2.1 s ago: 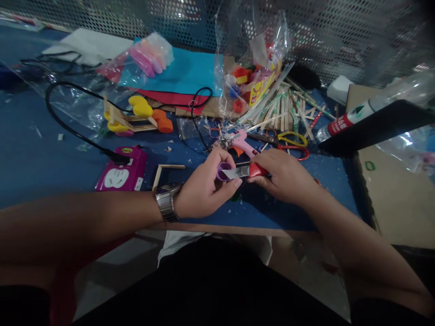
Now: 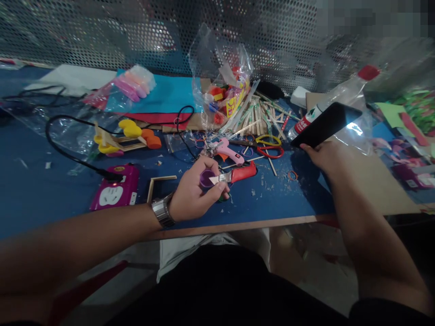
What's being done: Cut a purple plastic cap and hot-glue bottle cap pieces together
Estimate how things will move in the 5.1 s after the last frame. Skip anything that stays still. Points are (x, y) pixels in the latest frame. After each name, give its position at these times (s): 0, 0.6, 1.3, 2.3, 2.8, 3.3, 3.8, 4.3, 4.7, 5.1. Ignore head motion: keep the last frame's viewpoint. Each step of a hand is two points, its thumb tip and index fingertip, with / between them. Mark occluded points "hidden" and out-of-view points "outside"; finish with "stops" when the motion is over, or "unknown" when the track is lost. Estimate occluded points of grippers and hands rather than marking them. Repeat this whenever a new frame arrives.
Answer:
purple plastic cap: (207, 179) (204, 176) (205, 174) (207, 176) (206, 176) (208, 166) (207, 168) (209, 171) (208, 169) (207, 176)
red utility knife: (237, 175) (235, 171) (234, 169) (234, 173) (233, 173) (235, 165) (233, 169) stops
left hand: (225, 183)/(216, 177) (224, 177)/(213, 174) (221, 175)/(213, 170) (229, 178)/(214, 173) (232, 179)/(212, 175) (223, 169)/(215, 158) (229, 174)/(214, 165) (230, 176)/(215, 168) (229, 175)/(212, 161) (233, 177)/(211, 171)

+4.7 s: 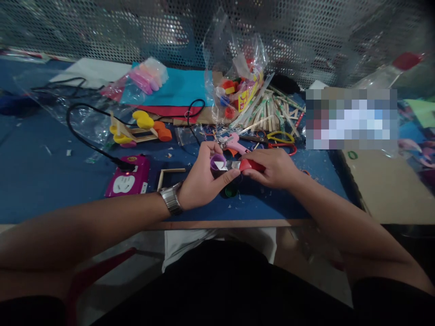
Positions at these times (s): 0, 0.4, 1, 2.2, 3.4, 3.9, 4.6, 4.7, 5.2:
left hand: (239, 170)/(222, 154) (243, 172)/(220, 165) (239, 167)/(223, 154) (245, 177)/(223, 167) (245, 182)/(219, 159) (241, 173)/(221, 152) (239, 169)/(223, 159) (239, 168)/(223, 161) (238, 169)/(224, 163)

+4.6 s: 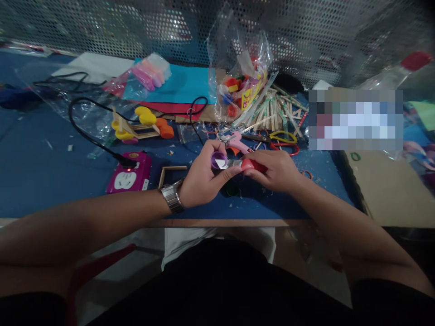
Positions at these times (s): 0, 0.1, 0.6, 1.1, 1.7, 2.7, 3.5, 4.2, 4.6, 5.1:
left hand: (242, 169)/(225, 158) (242, 168)/(226, 160) (240, 168)/(226, 162) (238, 163)/(219, 149) (240, 166)/(226, 151) (240, 168)/(230, 151) (240, 167)/(229, 158) (242, 170)/(226, 159) stops

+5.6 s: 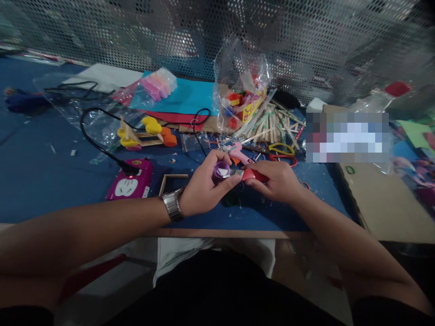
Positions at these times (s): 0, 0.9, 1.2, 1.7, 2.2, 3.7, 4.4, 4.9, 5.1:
left hand: (241, 176)/(230, 166) (230, 152)/(226, 169) (212, 136)/(224, 163) (211, 137)/(224, 165) (223, 150)/(223, 164) (242, 177)/(226, 164) stops

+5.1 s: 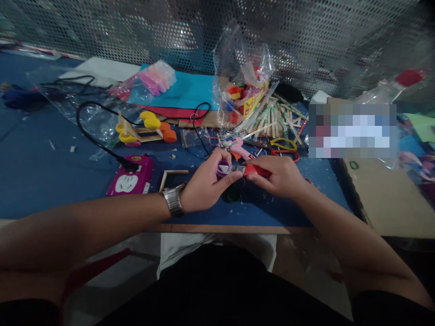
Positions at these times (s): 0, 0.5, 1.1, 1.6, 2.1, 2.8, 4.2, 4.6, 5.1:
left hand: (243, 172)/(230, 167) (246, 177)/(227, 162) (247, 178)/(227, 172) (244, 171)/(224, 161) (242, 171)/(229, 161) (247, 178)/(227, 173) (245, 174)/(228, 161) (226, 154)/(228, 162) (222, 149)/(224, 162)

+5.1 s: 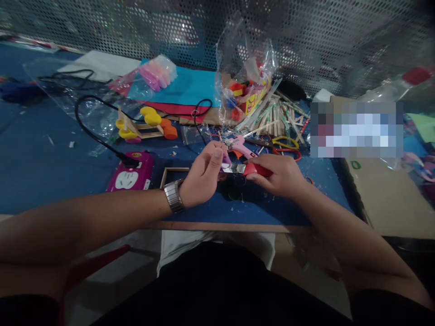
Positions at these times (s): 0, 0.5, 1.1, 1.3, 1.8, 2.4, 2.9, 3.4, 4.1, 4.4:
purple plastic cap: (225, 161) (226, 158) (225, 159) (226, 161) (225, 164) (224, 159) (224, 160) (225, 165) (226, 171) (225, 161)
left hand: (225, 146)/(226, 159) (235, 162)/(231, 151) (240, 167)/(231, 155) (241, 168)/(231, 159) (242, 168)/(232, 162) (238, 163)/(227, 153) (238, 166)/(232, 152) (243, 171)/(233, 162) (243, 176)/(231, 172) (240, 167)/(230, 155)

